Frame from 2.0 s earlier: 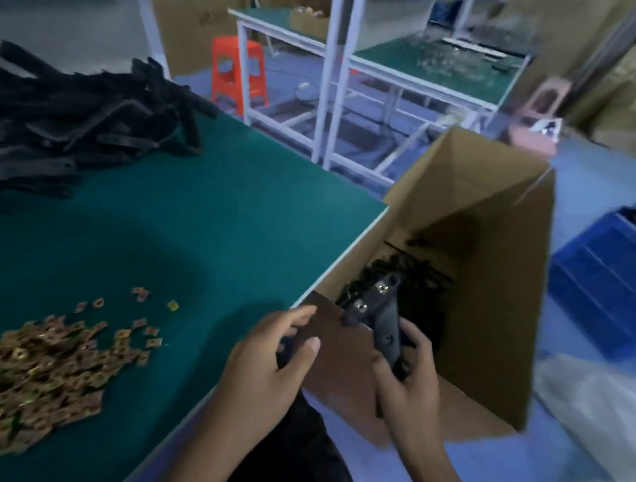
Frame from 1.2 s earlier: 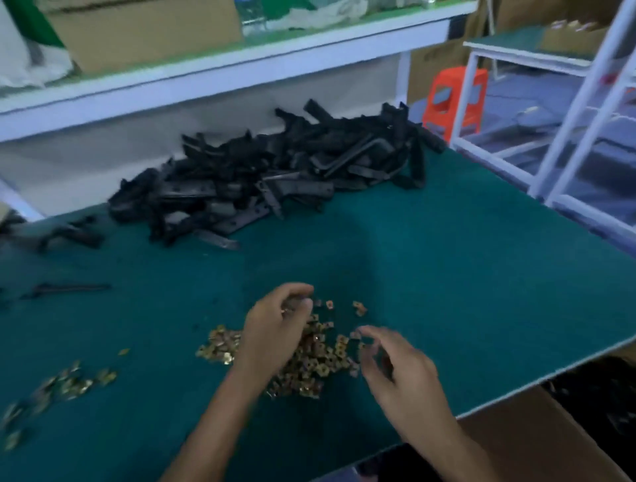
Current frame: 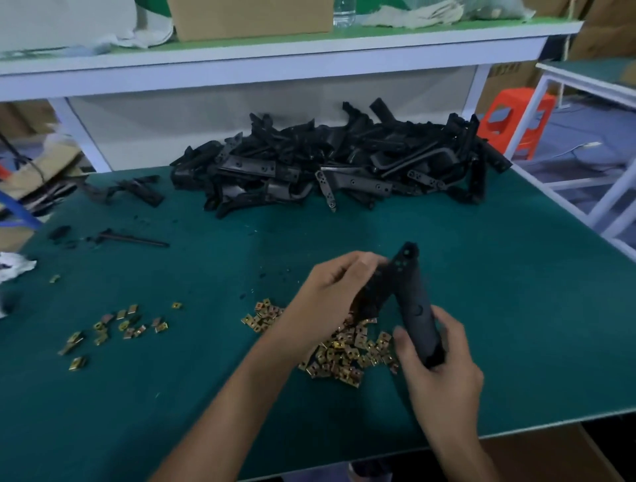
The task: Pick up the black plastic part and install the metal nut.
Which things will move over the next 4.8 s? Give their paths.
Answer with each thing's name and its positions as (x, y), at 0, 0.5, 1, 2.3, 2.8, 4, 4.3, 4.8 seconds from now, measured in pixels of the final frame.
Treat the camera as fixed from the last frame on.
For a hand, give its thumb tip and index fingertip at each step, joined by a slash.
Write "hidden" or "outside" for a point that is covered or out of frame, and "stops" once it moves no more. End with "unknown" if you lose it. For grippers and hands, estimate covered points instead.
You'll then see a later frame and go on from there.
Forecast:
black plastic part: (410, 296) (444, 298) (383, 314) (430, 302) (422, 300) (376, 312) (369, 319) (387, 310)
brass clip nut: hidden hidden (334, 294) (413, 276) (386, 285) (337, 314) (329, 325) (341, 307)
brass clip nut: hidden hidden hidden hidden (365, 284) (340, 281) (333, 294) (360, 279)
left hand: (372, 260)/(393, 270) (376, 297)/(376, 287) (330, 296)/(338, 289) (340, 282)/(348, 285) (364, 287)/(368, 282) (335, 283)/(341, 257) (328, 291)/(340, 245) (357, 277)/(362, 267)
right hand: (393, 332)/(419, 309) (416, 329)/(434, 319) (376, 351)/(399, 318) (414, 330)/(429, 305) (400, 336)/(421, 309) (377, 350)/(392, 311) (370, 355)/(383, 314) (378, 347)/(396, 310)

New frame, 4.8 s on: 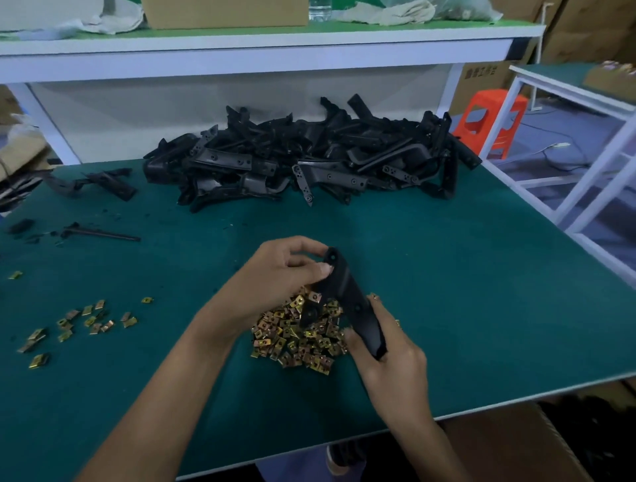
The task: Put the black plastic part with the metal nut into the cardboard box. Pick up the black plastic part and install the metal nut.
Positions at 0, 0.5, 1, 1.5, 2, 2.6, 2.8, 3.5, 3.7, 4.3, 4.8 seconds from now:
black plastic part: (352, 296) (483, 382) (514, 422) (421, 321) (390, 290) (386, 293) (378, 296) (374, 297) (375, 297) (371, 299) (367, 302)
brass clip nut: (314, 297) (438, 366) (466, 398) (385, 311) (358, 277) (353, 281) (342, 287) (338, 291) (337, 291) (334, 295) (331, 298)
brass clip nut: (329, 268) (366, 308) (404, 349) (210, 322) (206, 322) (206, 322) (206, 322) (206, 322) (206, 322) (206, 322) hidden
brass clip nut: hidden hidden hidden hidden hidden hidden hidden hidden (336, 267) (340, 264) (350, 271)
left hand: (327, 267)/(333, 257) (455, 323)/(460, 335) (389, 346)/(388, 349) (206, 324)/(208, 320) (326, 268)/(329, 273) (317, 261)/(313, 272) (333, 254)/(336, 256) (324, 257)/(335, 253) (332, 256)/(339, 246) (335, 261)/(339, 244) (351, 267)/(355, 247)
right hand: (349, 335)/(367, 299) (474, 427)/(508, 393) (484, 477)/(519, 438) (418, 367)/(441, 333) (379, 326)/(399, 301) (377, 330)/(394, 304) (371, 332)/(388, 305) (369, 334)/(385, 304) (370, 333)/(386, 303) (369, 336)/(382, 303) (363, 336)/(379, 299)

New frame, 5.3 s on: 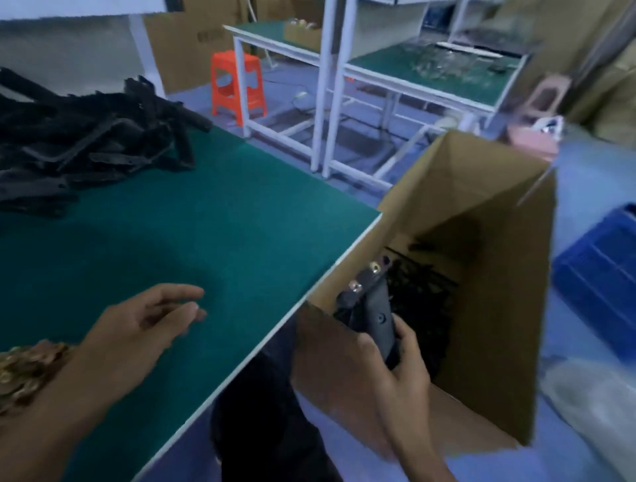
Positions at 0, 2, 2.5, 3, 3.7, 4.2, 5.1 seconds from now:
black plastic part: (25, 189) (25, 189) (17, 197) (0, 199) (222, 264) (187, 278) (97, 329)
left hand: (193, 304)/(205, 295) outside outside outside (155, 316)/(149, 302) (70, 318)/(81, 309) outside
right hand: (363, 334)/(384, 309) (132, 362)/(115, 364) unknown

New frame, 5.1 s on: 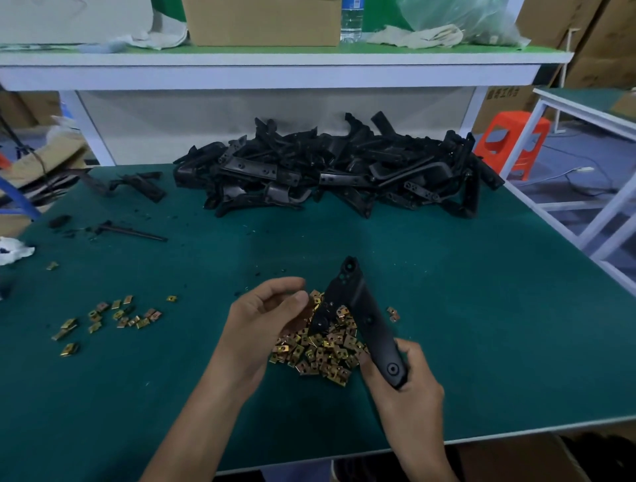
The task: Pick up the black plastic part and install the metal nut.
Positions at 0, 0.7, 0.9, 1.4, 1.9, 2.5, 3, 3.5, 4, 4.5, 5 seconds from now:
black plastic part: (365, 311) (358, 316) (358, 318) (351, 320) (365, 317) (431, 303) (424, 302) (395, 306) (388, 305) (366, 294) (370, 303)
brass clip nut: hidden (314, 297) (315, 299) (313, 315) (348, 302) (387, 287) (372, 286) (355, 291) (356, 289) (318, 287) (333, 295)
brass clip nut: hidden hidden hidden hidden hidden hidden hidden hidden hidden (339, 336) (322, 303)
left hand: (303, 297)/(307, 287) (306, 305)/(314, 300) (309, 305)/(317, 302) (309, 313)/(312, 310) (332, 312)/(319, 315) (380, 312)/(375, 302) (381, 303)/(378, 309) (297, 301)/(308, 300) (310, 314)/(324, 309) (340, 336)/(343, 329) (296, 305)/(301, 294)
right hand: (360, 363)/(379, 351) (356, 363)/(369, 335) (356, 365)/(368, 334) (356, 367)/(365, 335) (360, 361)/(375, 334) (393, 346)/(417, 333) (388, 348)/(409, 333) (380, 350)/(398, 333) (374, 349)/(389, 342) (359, 340)/(370, 341) (369, 342)/(386, 357)

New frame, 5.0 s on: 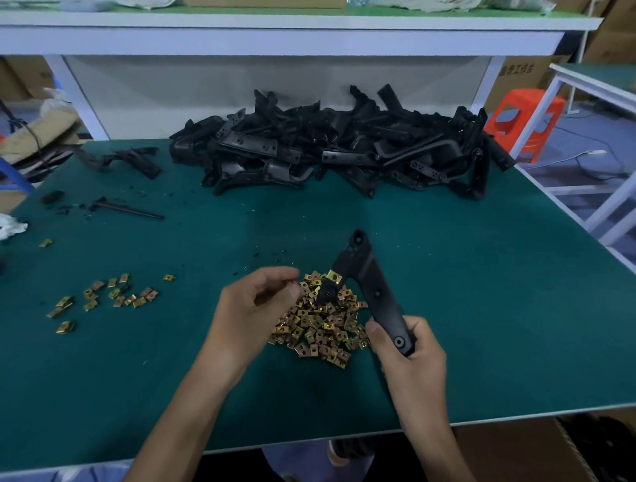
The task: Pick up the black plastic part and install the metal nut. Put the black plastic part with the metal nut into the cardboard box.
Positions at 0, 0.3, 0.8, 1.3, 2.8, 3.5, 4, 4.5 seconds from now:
black plastic part: (374, 285) (362, 295) (354, 299) (353, 299) outside hidden hidden hidden
brass clip nut: (334, 277) (322, 295) (315, 307) (315, 306) hidden hidden hidden hidden
brass clip nut: (323, 284) (311, 262) (321, 271) (317, 270) outside hidden hidden hidden
left hand: (296, 287)/(301, 275) (307, 260)/(312, 247) (314, 270)/(323, 260) (311, 267)/(315, 256) outside (386, 295)/(392, 279) unknown
right hand: (370, 325)/(388, 341) (366, 332)/(380, 339) (367, 332)/(371, 316) (367, 333)/(369, 320) outside (431, 360)/(432, 345) unknown

